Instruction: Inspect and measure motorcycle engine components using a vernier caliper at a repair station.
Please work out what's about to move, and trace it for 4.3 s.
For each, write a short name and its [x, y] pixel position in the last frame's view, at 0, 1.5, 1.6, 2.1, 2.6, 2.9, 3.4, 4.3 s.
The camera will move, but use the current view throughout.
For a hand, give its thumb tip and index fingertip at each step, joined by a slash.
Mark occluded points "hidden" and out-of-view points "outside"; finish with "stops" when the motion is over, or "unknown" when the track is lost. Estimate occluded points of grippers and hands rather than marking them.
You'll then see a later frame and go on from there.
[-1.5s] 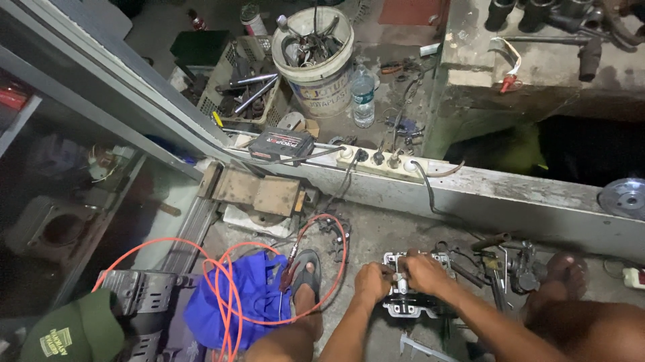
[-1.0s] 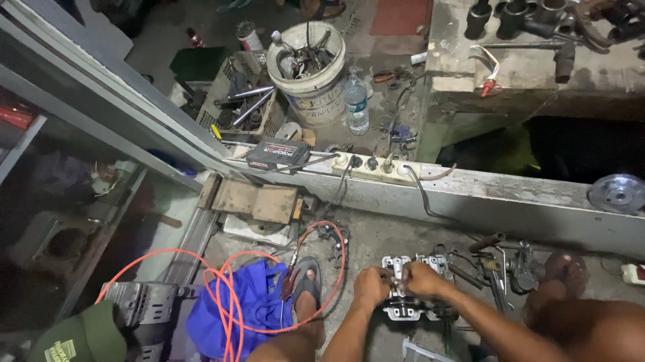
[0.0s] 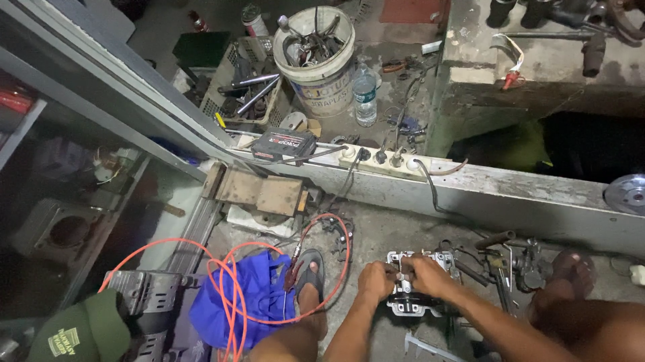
right hand: [414, 279]/[401, 260] [407, 284]/[399, 275] [404, 290]/[403, 283] [415, 266]/[405, 259] [419, 272]/[404, 269] [413, 272]/[402, 270] [405, 290]/[405, 280] [415, 272]/[401, 272]

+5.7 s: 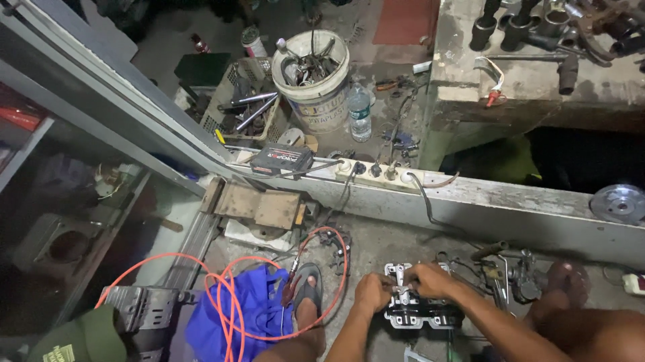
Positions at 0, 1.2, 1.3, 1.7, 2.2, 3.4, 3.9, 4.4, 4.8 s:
right hand: [417, 283]/[404, 286] [417, 282]/[407, 279] [416, 277]/[413, 277] [417, 279]/[409, 282] [411, 284]/[402, 282] [402, 293]/[402, 291] [412, 280]/[406, 282] [414, 291]/[403, 291] [407, 299]/[396, 285]

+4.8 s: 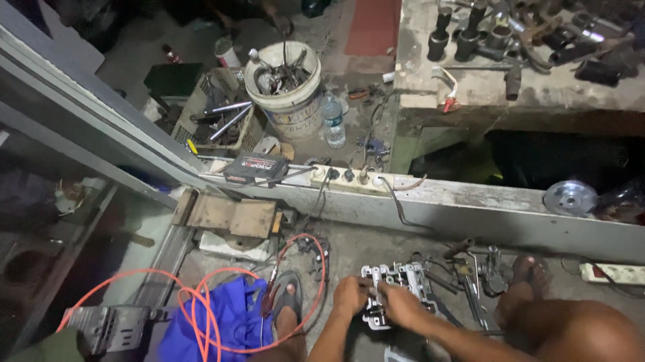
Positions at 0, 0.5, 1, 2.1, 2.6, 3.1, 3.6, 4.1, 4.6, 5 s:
silver motorcycle cylinder head: [396, 297] [396, 305] [396, 306] [397, 310] [396, 310] stops
left hand: [367, 290]/[372, 284] [369, 296]/[370, 294] [367, 298]/[368, 298] [366, 308]/[368, 301] [365, 306]/[368, 302] [367, 310]/[367, 299] [369, 314]/[366, 299] [369, 312]/[366, 298] [379, 309]/[357, 292] [378, 310]/[356, 290]
right hand: [387, 302]/[376, 289] [388, 291]/[388, 288] [388, 295]/[380, 289] [396, 303]/[385, 290] [387, 301]/[385, 296] [385, 308]/[380, 305] [379, 313]/[372, 306] [372, 313]/[373, 313] [398, 286]/[396, 275] [394, 283]/[392, 278]

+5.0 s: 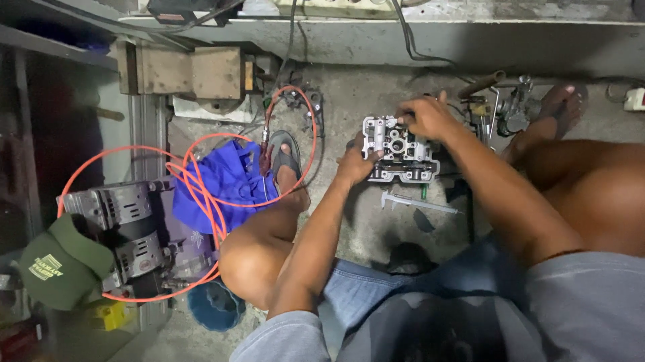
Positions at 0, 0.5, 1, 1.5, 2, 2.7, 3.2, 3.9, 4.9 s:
small steel wrench: hidden [408, 116] [410, 113] [407, 113] [405, 110] [405, 113] hidden hidden [482, 85]
right hand: [404, 119]/[402, 114] [400, 120]/[399, 115] [400, 119]/[403, 117] [407, 117]/[402, 111] [410, 122]/[399, 120] [397, 116]/[396, 113] [385, 131]/[384, 120] [386, 141]/[375, 133] [479, 94]/[481, 82]

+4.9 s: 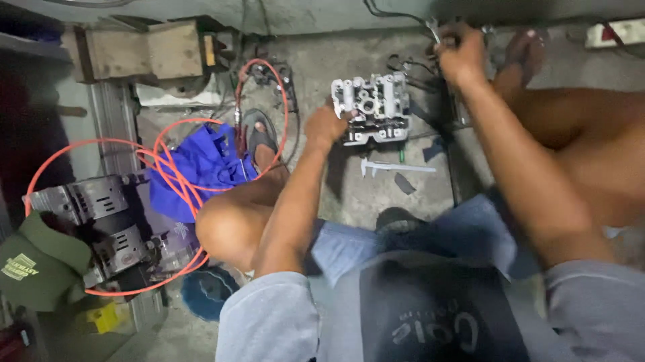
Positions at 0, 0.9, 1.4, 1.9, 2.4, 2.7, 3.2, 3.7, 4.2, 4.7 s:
silver motorcycle cylinder head: [370, 109] [350, 90] [351, 87] [348, 82] [343, 82] [343, 83] [343, 82] [345, 83] [344, 82] [341, 78]
small steel wrench: [438, 38] [390, 99] [393, 98] [390, 86] [381, 83] [381, 82] [380, 80] [388, 87] [383, 76] [378, 63]
left hand: [355, 111]/[335, 104] [380, 116]/[358, 66] [380, 112]/[364, 56] [379, 104]/[359, 57] [378, 106]/[354, 59] [378, 107]/[355, 61] [376, 106]/[355, 60] [379, 107]/[356, 58] [378, 104]/[358, 57] [374, 96]/[353, 49]
right hand: [437, 48]/[438, 35] [390, 100]/[389, 97] [391, 101]/[391, 94] [388, 86]/[387, 86] [374, 81]/[375, 80] [377, 82]/[375, 84] [381, 81]/[382, 82] [387, 86]/[389, 83] [380, 89]/[386, 83] [375, 63]/[368, 60]

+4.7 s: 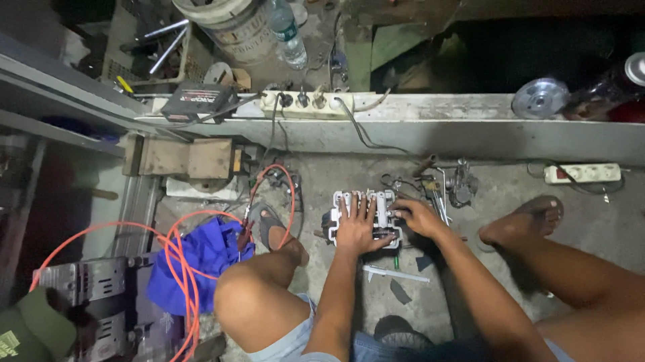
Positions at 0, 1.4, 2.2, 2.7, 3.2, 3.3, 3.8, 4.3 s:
right hand: [395, 212]/[388, 207] [394, 216]/[398, 206] [394, 214]/[398, 212] [393, 216]/[398, 211] [396, 213]/[401, 211] [397, 213]/[401, 212] [402, 220]/[403, 217] [398, 216]/[397, 214]

